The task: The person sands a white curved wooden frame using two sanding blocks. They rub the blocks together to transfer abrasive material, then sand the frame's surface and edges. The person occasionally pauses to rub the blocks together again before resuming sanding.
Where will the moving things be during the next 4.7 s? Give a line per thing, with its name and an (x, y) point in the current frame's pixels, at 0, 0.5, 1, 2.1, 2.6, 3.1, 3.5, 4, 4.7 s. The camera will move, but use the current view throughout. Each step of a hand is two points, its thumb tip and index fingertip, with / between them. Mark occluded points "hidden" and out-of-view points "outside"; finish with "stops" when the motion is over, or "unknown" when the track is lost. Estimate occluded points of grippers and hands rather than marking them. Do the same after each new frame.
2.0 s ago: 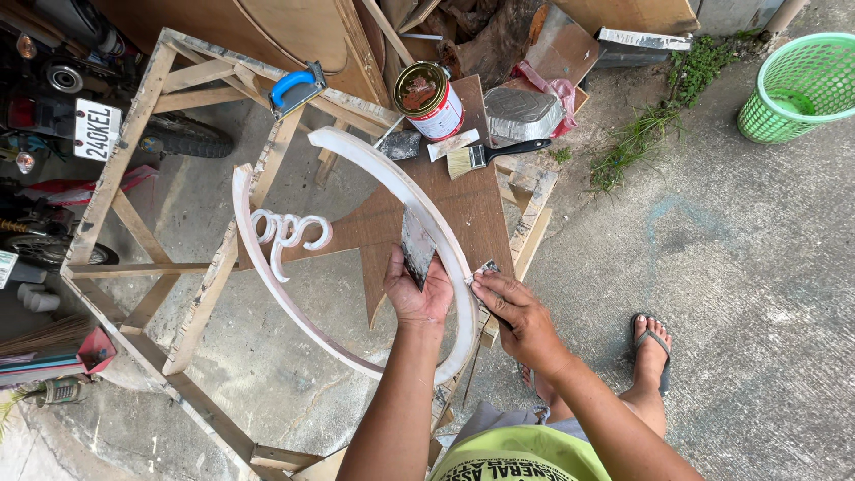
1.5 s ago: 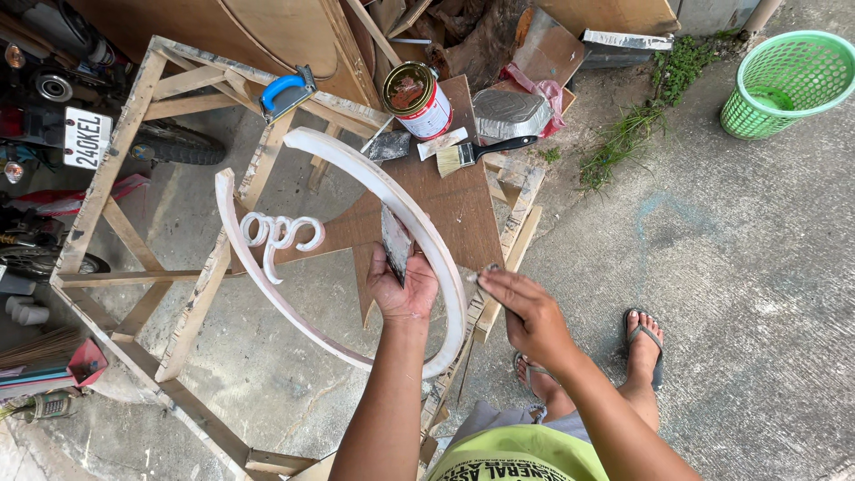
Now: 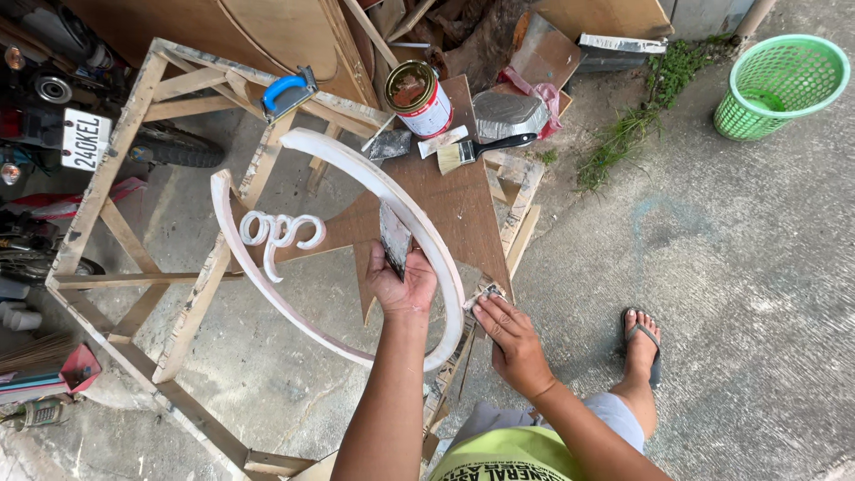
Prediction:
putty-smeared flat scraper (sanding block): (486, 299) (457, 233) (486, 282) (476, 255) (469, 252) (487, 285) (493, 276) (473, 273) (485, 298)
right hand: (500, 336)/(472, 309) (480, 273)/(431, 245) (508, 311)/(476, 280) (487, 294)/(447, 272) (494, 287)/(459, 259) (510, 325)/(476, 294) (491, 311)/(456, 294) (492, 307)/(469, 266) (501, 333)/(476, 299)

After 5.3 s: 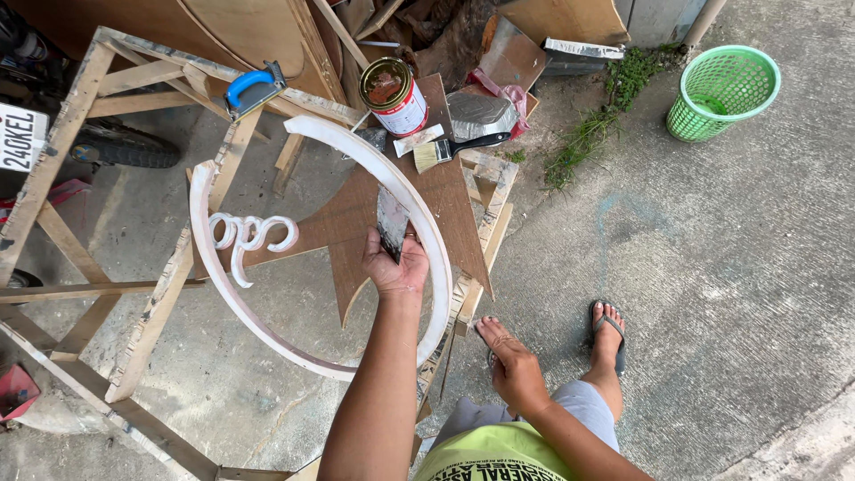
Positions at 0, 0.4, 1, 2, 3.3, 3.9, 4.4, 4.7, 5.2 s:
white curved wooden frame: (335, 371) (335, 372) (334, 373) (313, 374) stops
putty-smeared flat scraper (sanding block): (391, 223) (393, 223) (395, 222) (423, 203) (376, 224) (375, 242) (381, 230) (367, 228) (367, 228)
putty-smeared flat scraper (sanding block): (486, 334) (470, 292) (522, 294) (507, 153) (401, 205) (368, 230) hidden hidden hidden
left hand: (373, 227)/(387, 207) (373, 226)/(387, 208) (376, 227)/(389, 211) (392, 204)/(400, 200) (357, 252)/(368, 232) (360, 265)/(375, 254) (387, 242)/(383, 258) (357, 220)/(359, 220) (343, 252)/(350, 243)
right hand: (502, 361)/(478, 325) (479, 326)/(458, 290) (529, 308)/(516, 281) (518, 163)/(507, 140) (410, 217)/(401, 204) (364, 151)/(355, 180) (363, 143)/(357, 182) (355, 134)/(344, 179) (341, 198)/(338, 237)

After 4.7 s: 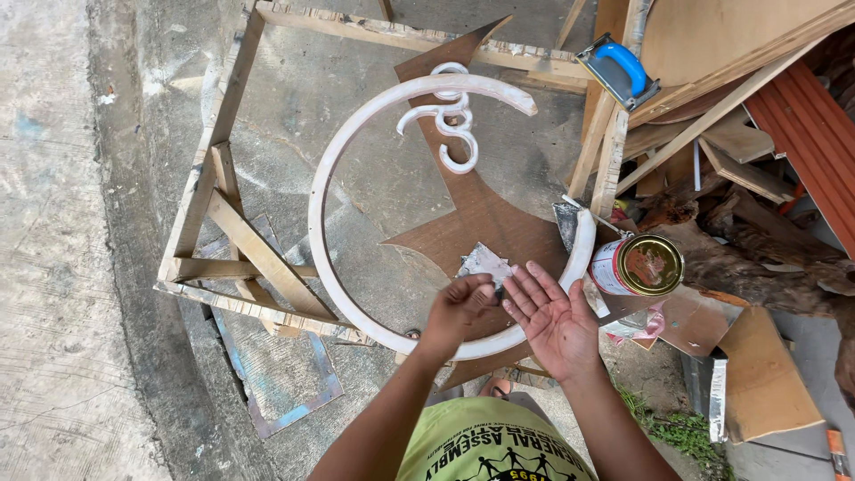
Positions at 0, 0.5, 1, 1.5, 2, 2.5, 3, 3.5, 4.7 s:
putty-smeared flat scraper (sanding block): hidden hidden hidden hidden hidden hidden hidden (495, 282) (481, 272)
left hand: (490, 288)/(490, 280) (454, 280)/(465, 284) (443, 275)/(449, 288) (426, 261)/(440, 264) (431, 265)/(434, 275) (450, 253)/(455, 269) (456, 261)/(472, 278) (471, 285)/(452, 291) (452, 273)/(449, 273)
right hand: (583, 281)/(532, 263) (510, 281)/(468, 269) (478, 296)/(456, 270) (448, 303)/(442, 263) (433, 318)/(419, 280) (449, 312)/(440, 274) (456, 303)/(453, 270) (508, 295)/(507, 287) (473, 280)/(472, 285)

